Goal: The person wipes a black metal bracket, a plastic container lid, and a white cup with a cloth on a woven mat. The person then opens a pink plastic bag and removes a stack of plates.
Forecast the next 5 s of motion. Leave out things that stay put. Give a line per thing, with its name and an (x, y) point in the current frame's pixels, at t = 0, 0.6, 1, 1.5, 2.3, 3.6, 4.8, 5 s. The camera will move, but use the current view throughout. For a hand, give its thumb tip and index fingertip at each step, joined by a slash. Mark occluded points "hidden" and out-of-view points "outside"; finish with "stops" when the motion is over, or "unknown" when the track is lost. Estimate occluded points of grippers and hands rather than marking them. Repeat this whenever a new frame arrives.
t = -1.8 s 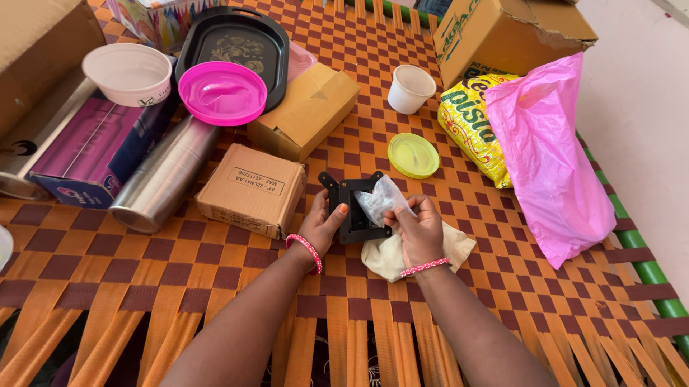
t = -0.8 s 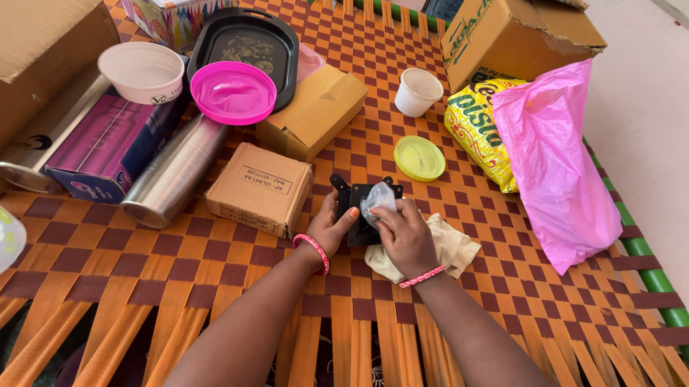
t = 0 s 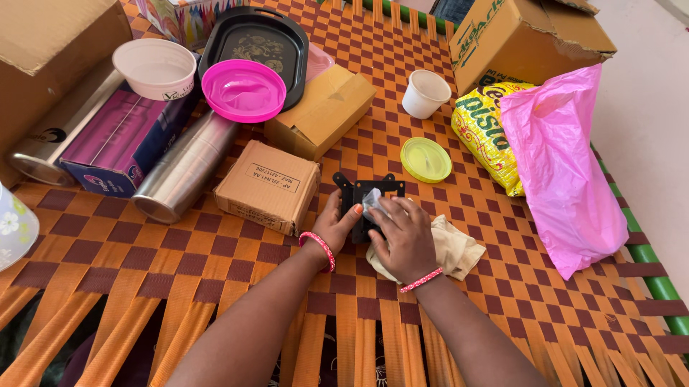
black metal bracket: (360, 204) (366, 205) (386, 221) (419, 202) (417, 200) (416, 201) (422, 202) (422, 203)
small clear bag of screws: (372, 203) (371, 207) (382, 221) (423, 203) (421, 200) (420, 202) (426, 205) (426, 205)
small cardboard box with white label: (268, 187) (268, 187) (268, 187) (268, 187) (319, 219) (342, 229) (348, 213) (348, 210)
left hand: (359, 204)/(350, 186) (352, 199)/(342, 186) (365, 210)/(362, 191) (319, 222)/(317, 178) (305, 215)/(309, 202) (331, 247)/(333, 200) (338, 230)/(327, 200) (333, 212)/(326, 200)
right hand: (371, 232)/(373, 208) (397, 222)/(421, 185) (393, 226)/(395, 195) (440, 206)/(419, 204) (440, 209)/(420, 206) (438, 211)/(415, 208) (444, 211)/(424, 204) (448, 210)/(428, 204)

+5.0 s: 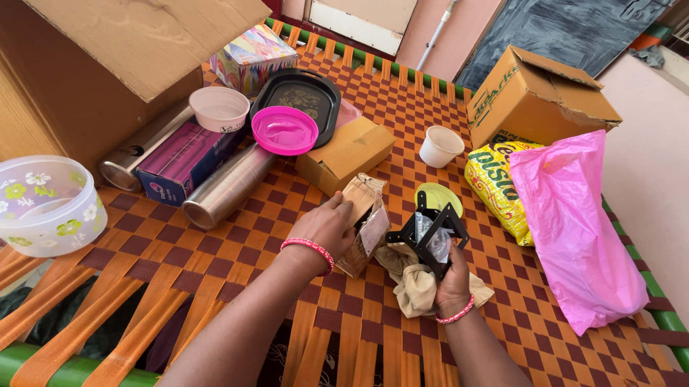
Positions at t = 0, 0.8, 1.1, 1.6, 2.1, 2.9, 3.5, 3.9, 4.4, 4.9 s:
black metal bracket: (430, 233) (447, 236) (429, 223) (399, 241) (410, 240) (408, 218) (422, 207) (425, 229) (429, 230) (416, 236)
small clear bag of screws: (433, 235) (451, 239) (426, 234) hidden hidden (412, 221) (423, 211) (422, 221) (421, 234) (420, 247)
small cardboard box with white label: (361, 226) (368, 248) (363, 255) (356, 258) (357, 258) (367, 264) (373, 265) (370, 266) (370, 268) (369, 263)
left hand: (348, 224)/(343, 214) (359, 204)/(348, 192) (343, 201)/(337, 197) (346, 204)/(342, 202) (352, 205)/(350, 202) (364, 249)/(368, 201) (360, 278)/(363, 193) (360, 272)/(363, 193) (354, 276)/(380, 225) (358, 277)/(379, 212)
right hand: (453, 241)/(436, 235) (474, 241)/(471, 223) (443, 229)/(462, 204) (417, 255)/(423, 216) (430, 248)/(432, 207) (423, 208)/(424, 185) (438, 203)/(450, 175) (444, 239)/(450, 198) (450, 238)/(447, 201) (428, 240)/(431, 209)

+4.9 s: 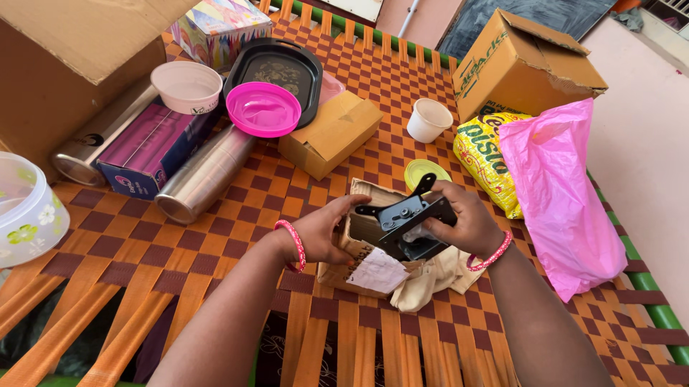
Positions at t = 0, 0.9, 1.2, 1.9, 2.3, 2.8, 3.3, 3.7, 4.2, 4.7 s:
black metal bracket: (411, 220) (405, 219) (402, 221) (411, 217) (413, 215) (402, 215) (375, 215) (373, 213) hidden hidden
small cardboard box with white label: (364, 253) (369, 254) (371, 253) (373, 252) (376, 249) (380, 243) (379, 229) (373, 217) (367, 223) (359, 220)
left hand: (353, 267)/(371, 197) (370, 237)/(371, 211) (365, 247)/(366, 213) (360, 240)/(357, 217) (359, 238)/(359, 224) (362, 239)/(358, 219) (364, 255)/(360, 201) (363, 230)/(350, 173) (348, 203)/(349, 197) (351, 200)/(336, 179)
right hand: (424, 224)/(426, 191) (411, 217)/(422, 172) (407, 218)/(418, 176) (411, 202)/(429, 175) (414, 204)/(434, 175) (394, 214)/(413, 167) (387, 213)/(393, 191) (416, 202)/(409, 183) (400, 238)/(389, 222) (431, 268)/(421, 212)

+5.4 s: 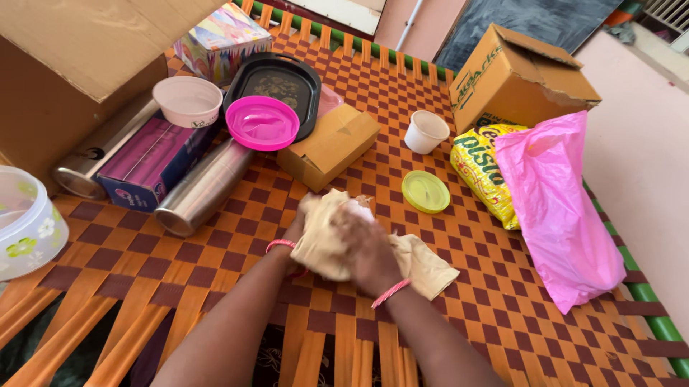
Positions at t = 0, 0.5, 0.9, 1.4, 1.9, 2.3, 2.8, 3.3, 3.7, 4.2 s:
small cardboard box with white label: (353, 213) (348, 208) (348, 111) (343, 108) (339, 121) stops
beige cloth: (339, 242) (422, 239) (418, 217) (418, 211) (431, 212) (435, 222) (424, 234) (425, 240) (439, 242) (389, 237)
green plastic lid: (425, 191) (425, 191) (425, 191) (425, 191) (425, 191) (411, 180) (340, 216) (317, 219) (294, 202) (294, 202)
clear plastic lid: hidden hidden hidden hidden hidden hidden hidden (354, 211) (367, 259) (347, 257)
left hand: (325, 213)/(323, 207) (339, 205)/(318, 182) (347, 103)/(314, 101) (344, 108)/(303, 86) (422, 169)/(427, 156) (395, 190)/(398, 187) (338, 234)/(346, 228) (335, 249)/(335, 244) (353, 295)/(356, 242) (356, 283)/(337, 232)
right hand: (336, 247)/(340, 215) (412, 229)/(413, 217) (413, 227)/(411, 214) (414, 230)/(413, 216) (416, 226)/(413, 215) (420, 229)/(416, 217) (426, 226)/(427, 219) (455, 227)/(455, 224) (504, 223)/(503, 216) (354, 277)/(343, 263)

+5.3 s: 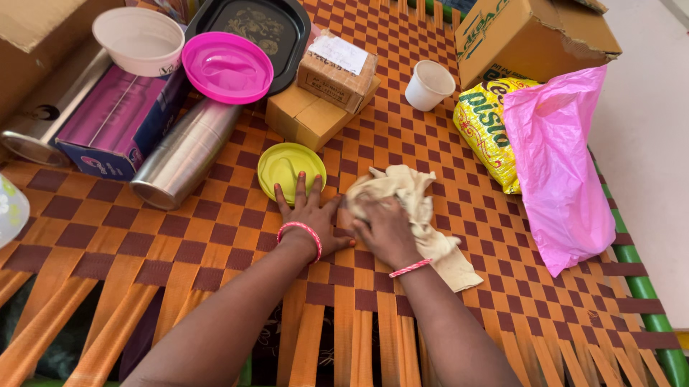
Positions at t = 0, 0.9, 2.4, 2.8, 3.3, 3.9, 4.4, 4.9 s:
beige cloth: (409, 210) (409, 205) (408, 218) (392, 211) (434, 207) (428, 205) (428, 210) (427, 217)
green plastic lid: (292, 173) (292, 173) (292, 173) (292, 173) (292, 173) (333, 173) (388, 236) (367, 223)
clear plastic lid: (353, 210) (368, 191) (371, 199) (366, 204) (360, 211) (337, 165) stops
left hand: (352, 246)/(336, 196) (349, 195)/(331, 164) (353, 211)/(356, 203) (347, 215)/(349, 190) (342, 228)/(364, 209) (335, 204)/(337, 199) (368, 269)/(351, 237) (362, 258)/(342, 222)
right hand: (355, 220)/(362, 199) (375, 217)/(379, 208) (415, 197)/(417, 191) (338, 242)/(339, 203) (422, 198)/(425, 192) (435, 195)/(430, 198) (441, 202)/(442, 204) (369, 219)/(366, 203)

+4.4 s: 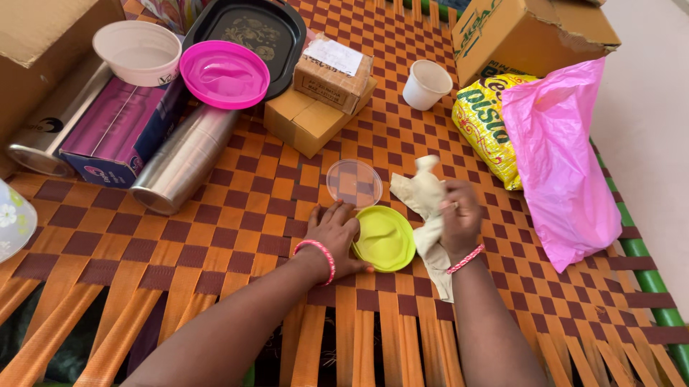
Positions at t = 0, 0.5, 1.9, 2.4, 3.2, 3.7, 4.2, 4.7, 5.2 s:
beige cloth: (427, 210) (427, 217) (417, 217) (420, 214) (416, 220) (413, 222) (420, 215) (418, 235) (416, 230)
green plastic lid: (382, 238) (364, 227) (352, 215) (355, 207) (355, 204) (353, 210) (353, 203) (354, 199) (353, 208)
left hand: (368, 271)/(351, 239) (362, 260)/(342, 224) (331, 193)/(352, 190) (336, 195)/(351, 184) (331, 192)/(344, 180) (335, 193)/(351, 187) (337, 194)/(347, 180) (332, 192)/(341, 181) (342, 198)/(350, 184)
right hand: (440, 201)/(441, 203) (369, 220)/(365, 204) (350, 215)/(348, 205) (373, 214)/(375, 193) (374, 246)/(361, 233) (361, 224)/(348, 202) (378, 214)/(373, 194) (356, 239)/(355, 236) (359, 206)/(360, 188)

